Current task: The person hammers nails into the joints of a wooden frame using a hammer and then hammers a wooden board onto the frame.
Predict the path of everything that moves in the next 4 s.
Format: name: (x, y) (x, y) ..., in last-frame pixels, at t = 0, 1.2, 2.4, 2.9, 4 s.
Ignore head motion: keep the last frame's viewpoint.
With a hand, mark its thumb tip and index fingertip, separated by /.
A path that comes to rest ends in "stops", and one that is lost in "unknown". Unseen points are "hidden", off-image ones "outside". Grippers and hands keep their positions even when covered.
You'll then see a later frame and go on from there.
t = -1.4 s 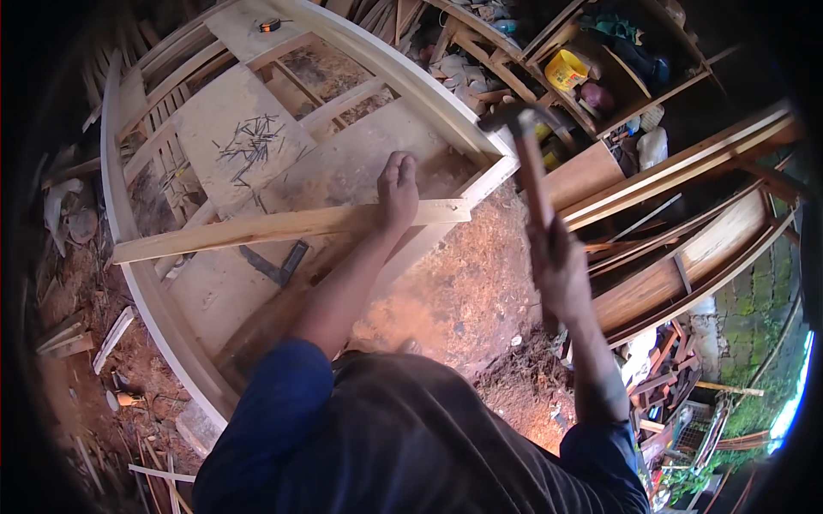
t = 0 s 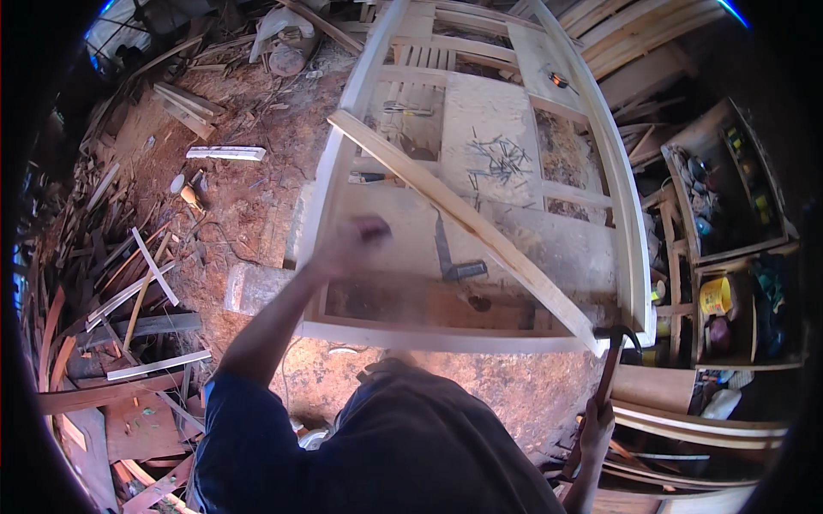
claw hammer with wooden handle: (606, 383) (373, 107) (612, 270) (637, 305) (592, 242)
left hand: (383, 240)/(383, 236) (344, 117)/(348, 112) (458, 265)/(456, 253) (465, 276)/(465, 261) (364, 315)/(363, 306)
right hand: (593, 400)/(592, 409) (383, 120)/(400, 121) (602, 291)/(595, 300) (630, 329)/(622, 333) (590, 261)/(583, 269)

